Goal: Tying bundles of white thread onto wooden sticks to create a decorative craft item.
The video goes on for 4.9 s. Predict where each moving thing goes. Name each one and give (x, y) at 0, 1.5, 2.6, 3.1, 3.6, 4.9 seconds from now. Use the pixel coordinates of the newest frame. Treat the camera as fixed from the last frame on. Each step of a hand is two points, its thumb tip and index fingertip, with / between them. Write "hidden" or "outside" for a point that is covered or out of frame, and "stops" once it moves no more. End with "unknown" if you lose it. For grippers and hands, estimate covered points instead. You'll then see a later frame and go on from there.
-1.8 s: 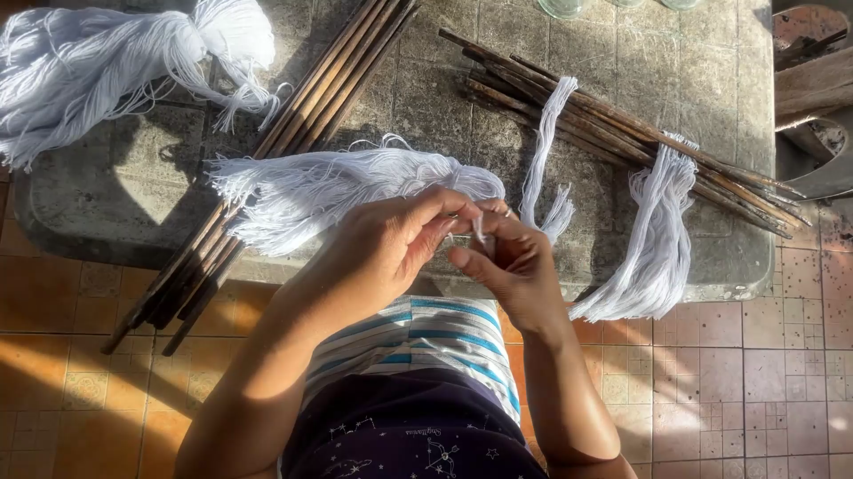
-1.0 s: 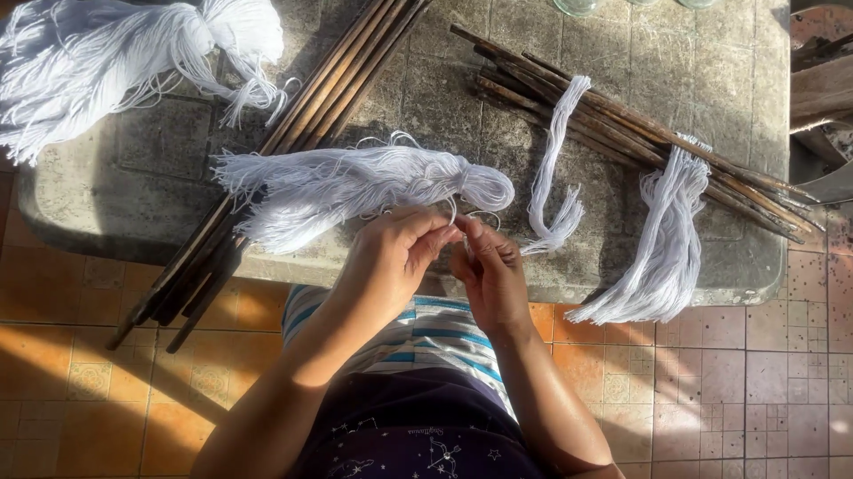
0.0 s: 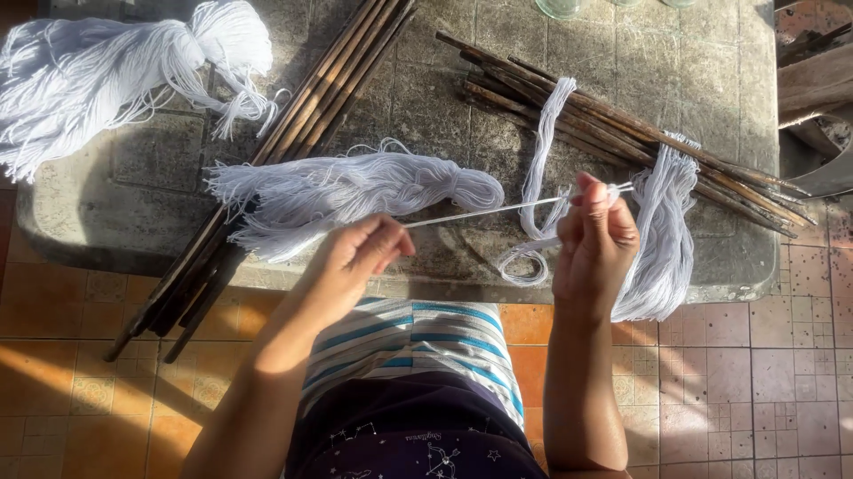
small bunch of white thread strands: (533, 204) (424, 224) (463, 208) (480, 217) (481, 216) (470, 231)
left hand: (399, 237)/(412, 246) (408, 226)/(416, 236) (427, 248)/(432, 242) (434, 222)/(425, 225) (451, 240)/(435, 203) (411, 210)/(397, 202)
right hand: (601, 189)/(582, 188) (414, 243)/(416, 231) (449, 221)/(454, 226) (443, 230)/(468, 215) (457, 237)/(475, 219) (446, 230)/(432, 235)

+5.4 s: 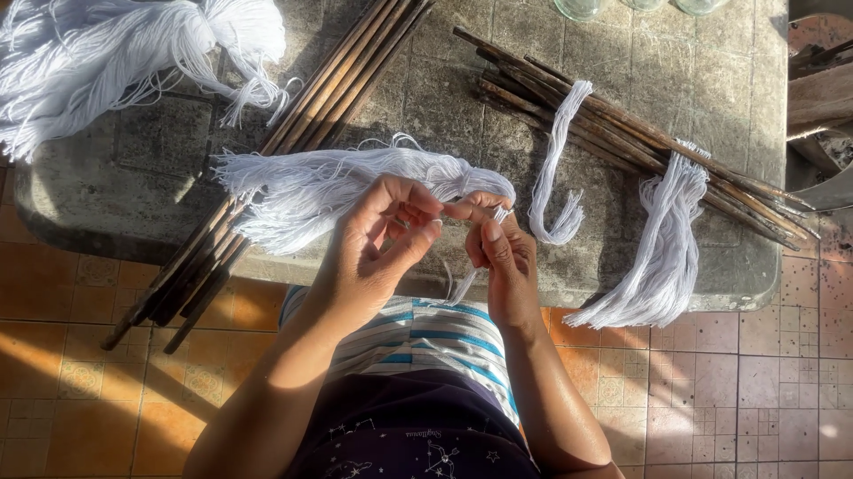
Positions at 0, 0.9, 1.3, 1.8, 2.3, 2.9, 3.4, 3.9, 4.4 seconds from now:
small bunch of white thread strands: (498, 217) (490, 229) (494, 229) (490, 221) (488, 225) (553, 248) (572, 209) (530, 197) (622, 194)
left hand: (442, 225)/(435, 207) (457, 236)/(454, 239) (443, 237)/(446, 249) (432, 236)/(432, 241) (451, 239)/(452, 239) (440, 280)/(430, 304) (488, 198)/(487, 194) (479, 196)/(482, 199) (476, 197)/(476, 193)
right hand: (491, 219)/(451, 207) (456, 232)/(458, 227) (459, 231)/(461, 230) (463, 225)/(465, 230) (465, 230)/(462, 228) (643, 203)/(633, 199) (543, 203)/(531, 196) (489, 196)/(494, 183) (587, 191)/(581, 193)

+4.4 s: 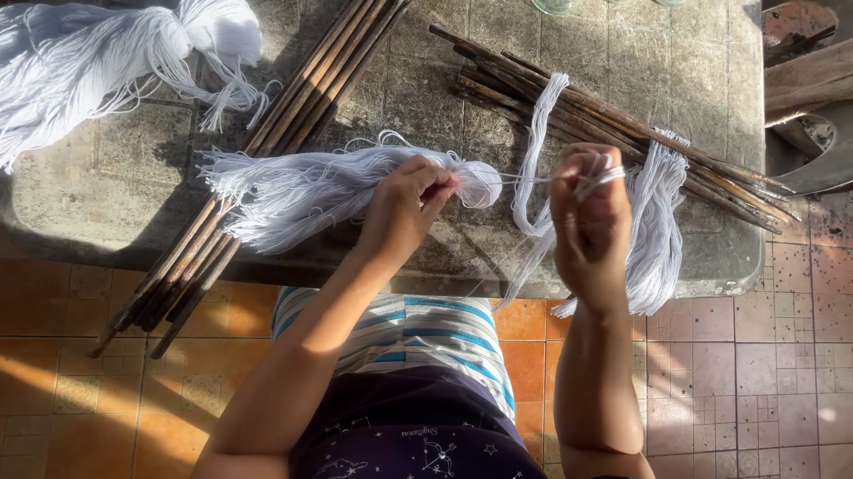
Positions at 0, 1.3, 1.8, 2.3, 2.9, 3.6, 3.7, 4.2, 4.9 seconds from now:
small bunch of white thread strands: (594, 178) (480, 211) (436, 178) (466, 229) (480, 225) (546, 194) (553, 193) (480, 216) (453, 221)
left hand: (456, 189)/(455, 185) (404, 194)/(395, 179) (379, 212)/(387, 209) (411, 196)/(435, 186) (443, 222)/(457, 228) (422, 235)/(433, 248) (384, 222)/(392, 233) (434, 209)/(449, 201) (442, 243)/(448, 241)
right hand: (559, 176)/(553, 178) (441, 212)/(444, 213) (402, 187)/(414, 177) (426, 234)/(432, 231) (440, 238)/(452, 202) (570, 176)/(568, 185) (614, 177)/(610, 186) (427, 249)/(438, 231) (422, 241)/(425, 231)

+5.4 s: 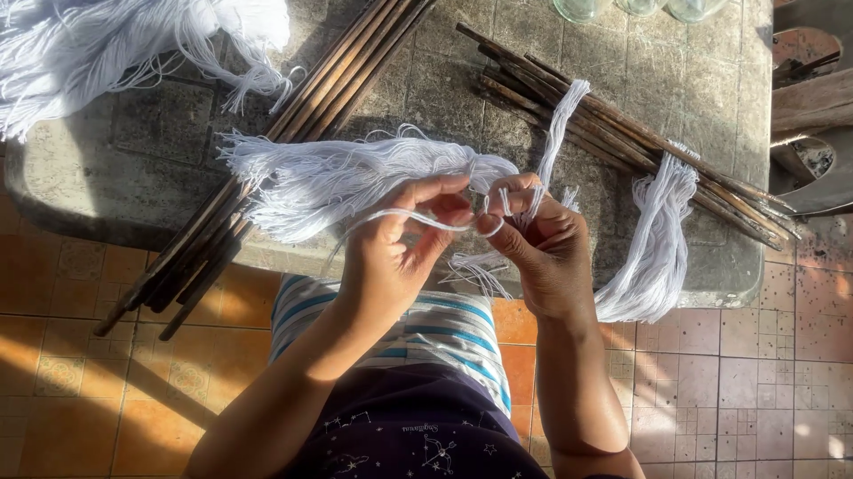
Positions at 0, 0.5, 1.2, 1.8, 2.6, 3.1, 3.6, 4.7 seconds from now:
small bunch of white thread strands: (498, 210) (506, 206) (495, 208) (480, 216) (485, 220) (491, 222) (507, 212) (544, 199)
left hand: (471, 217)/(466, 181) (475, 208)/(460, 207) (476, 211)/(479, 210) (446, 198)/(444, 209) (428, 187)/(432, 197) (433, 197)/(436, 210) (448, 216)/(452, 204) (463, 201)/(469, 194)
right hand: (475, 219)/(484, 221) (472, 222)/(485, 223) (490, 213)/(487, 220) (483, 215)/(471, 217) (462, 217)/(459, 229) (469, 217)/(463, 235) (464, 223)/(465, 227) (495, 203)/(507, 179)

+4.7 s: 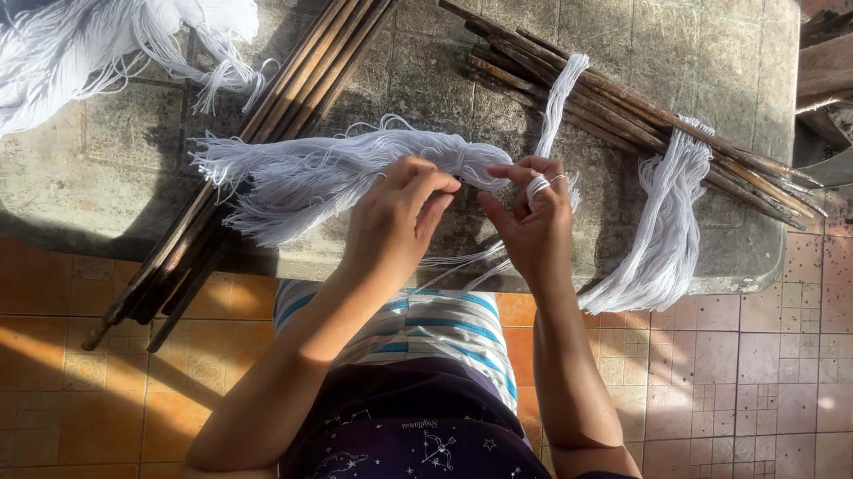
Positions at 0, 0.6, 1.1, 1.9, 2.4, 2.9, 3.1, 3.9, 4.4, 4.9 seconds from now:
small bunch of white thread strands: (536, 190) (537, 181) (539, 187) (614, 331) (595, 188) (489, 212) (473, 233) (488, 221) (464, 223) (528, 216)
left hand: (448, 197)/(453, 189) (472, 168)/(470, 156) (456, 177)/(458, 169) (444, 167)/(486, 159) (390, 191)/(411, 185) (436, 211)/(446, 230) (435, 199)/(451, 209) (452, 236)/(447, 248) (442, 246)/(443, 260) (408, 238)/(415, 242)
right hand: (484, 196)/(495, 170) (483, 176)/(488, 168) (480, 211)/(504, 178) (539, 356)/(517, 343) (539, 187)/(553, 174) (437, 213)/(436, 219) (424, 240)/(422, 235) (456, 217)/(444, 211) (475, 208)/(463, 208) (550, 194)/(547, 193)

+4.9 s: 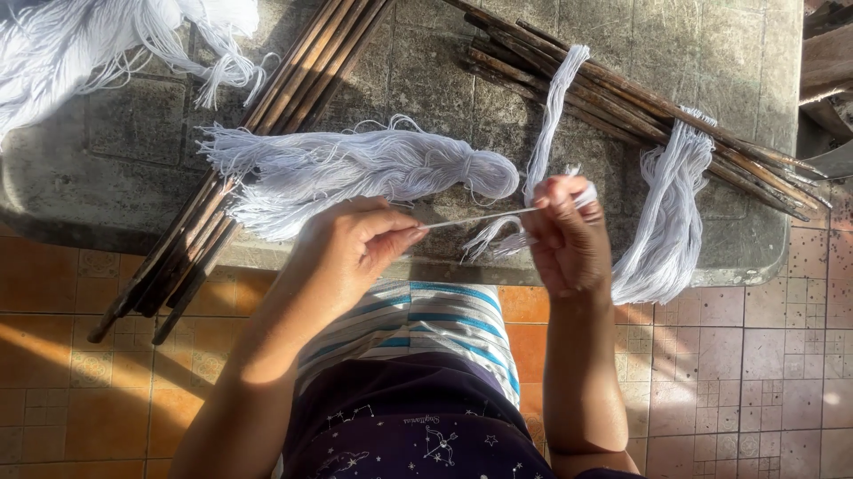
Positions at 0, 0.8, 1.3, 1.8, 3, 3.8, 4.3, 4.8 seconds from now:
small bunch of white thread strands: (533, 209) (521, 214) (450, 195) (445, 263) (505, 203) (496, 215) (485, 221) (492, 220)
left hand: (414, 231)/(421, 235) (389, 237)/(392, 230) (365, 239)/(360, 241) (419, 263)/(395, 241) (450, 221)/(450, 215) (414, 189)/(415, 193) (428, 204)/(426, 214) (439, 217)/(437, 210)
right hand: (555, 187)/(552, 186) (449, 218)/(448, 207) (386, 218)/(392, 217) (429, 260)/(440, 249) (481, 205)/(478, 230) (442, 223)/(448, 218) (465, 212)/(442, 226) (457, 239)/(456, 251)

